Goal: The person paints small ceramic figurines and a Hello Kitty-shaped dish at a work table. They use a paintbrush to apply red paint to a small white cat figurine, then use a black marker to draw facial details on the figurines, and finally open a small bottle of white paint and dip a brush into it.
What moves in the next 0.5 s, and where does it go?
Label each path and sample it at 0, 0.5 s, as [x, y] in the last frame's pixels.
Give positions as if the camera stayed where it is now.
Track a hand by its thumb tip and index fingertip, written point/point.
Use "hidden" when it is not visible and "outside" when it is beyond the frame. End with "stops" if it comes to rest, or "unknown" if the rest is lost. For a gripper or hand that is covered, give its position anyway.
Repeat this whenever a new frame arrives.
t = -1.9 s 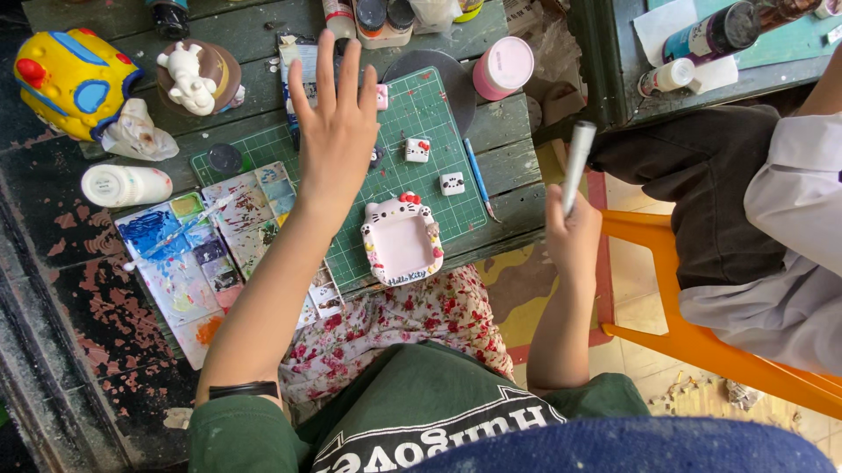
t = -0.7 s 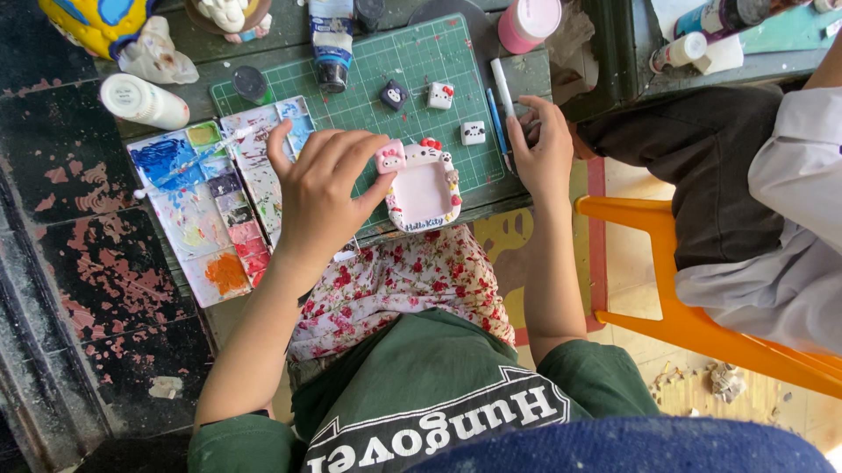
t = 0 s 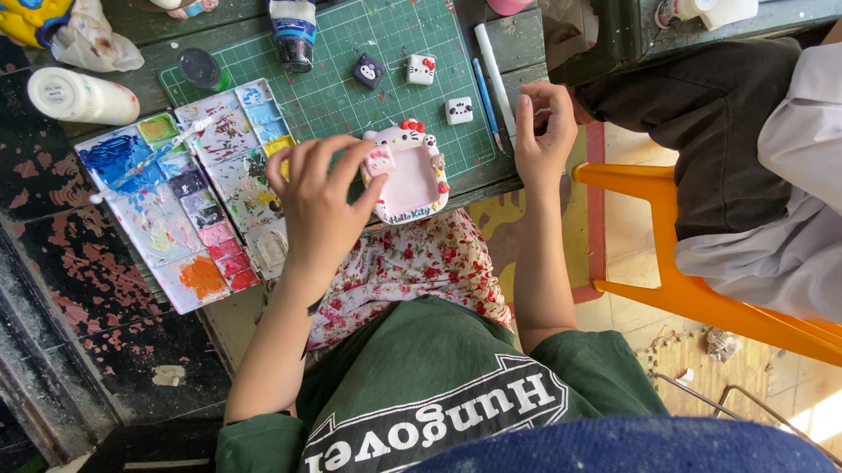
small pink square figurine: [379, 160] [327, 130]
left hand: [386, 177]/[369, 151] [338, 145]/[301, 102]

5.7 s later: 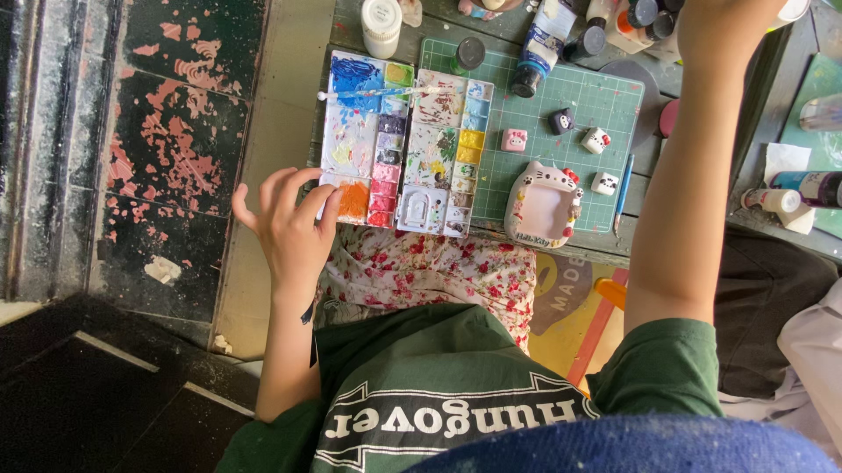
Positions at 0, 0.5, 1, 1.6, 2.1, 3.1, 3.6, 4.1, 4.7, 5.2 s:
small white paint bottle: [382, 33] [382, 33] [382, 33] [392, 108] [428, 143] [371, 198] [403, 201] [408, 207] [414, 212] [413, 215]
white bottle cap: [380, 13] [380, 13] [380, 13] [405, 102] [465, 135] [607, 100] stops
long blue paintbrush: hidden hidden [810, 28] [510, 85] [511, 110] [645, 100] [532, 241] [498, 254] [476, 254] [479, 242]
left hand: [337, 191]/[330, 196] [360, 192]/[352, 199] [364, 142]/[352, 133] [410, 116]/[389, 73] [455, 167]/[427, 120] [401, 212]/[367, 174] [406, 210]/[398, 169] [407, 209]/[405, 181] [410, 213]/[408, 185] [411, 218]/[407, 187]

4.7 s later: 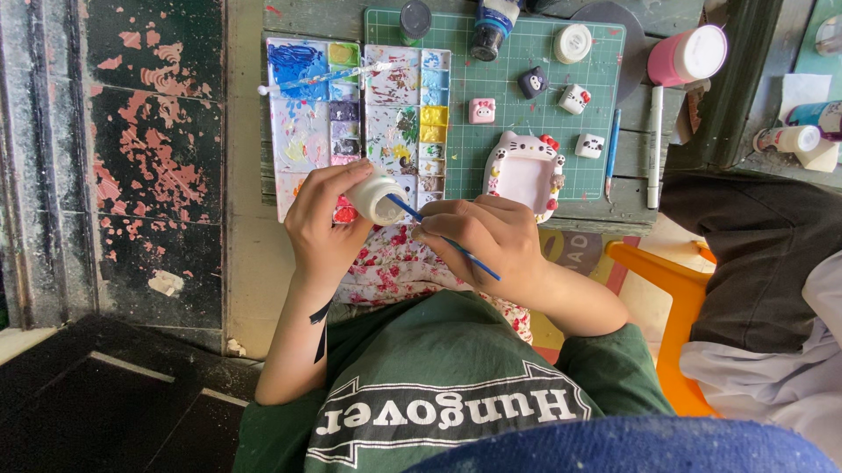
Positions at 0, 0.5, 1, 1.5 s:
small white paint bottle: [376, 196] [376, 199] [361, 190] [270, 188]
long blue paintbrush: [441, 235] [443, 220] [500, 199] [493, 175]
left hand: [375, 196]/[362, 166] [378, 202]/[362, 168] [366, 197]/[347, 163] [306, 187]/[252, 168]
right hand: [418, 244]/[434, 225] [418, 221]/[431, 212] [521, 192]/[530, 193] [514, 170]/[520, 175]

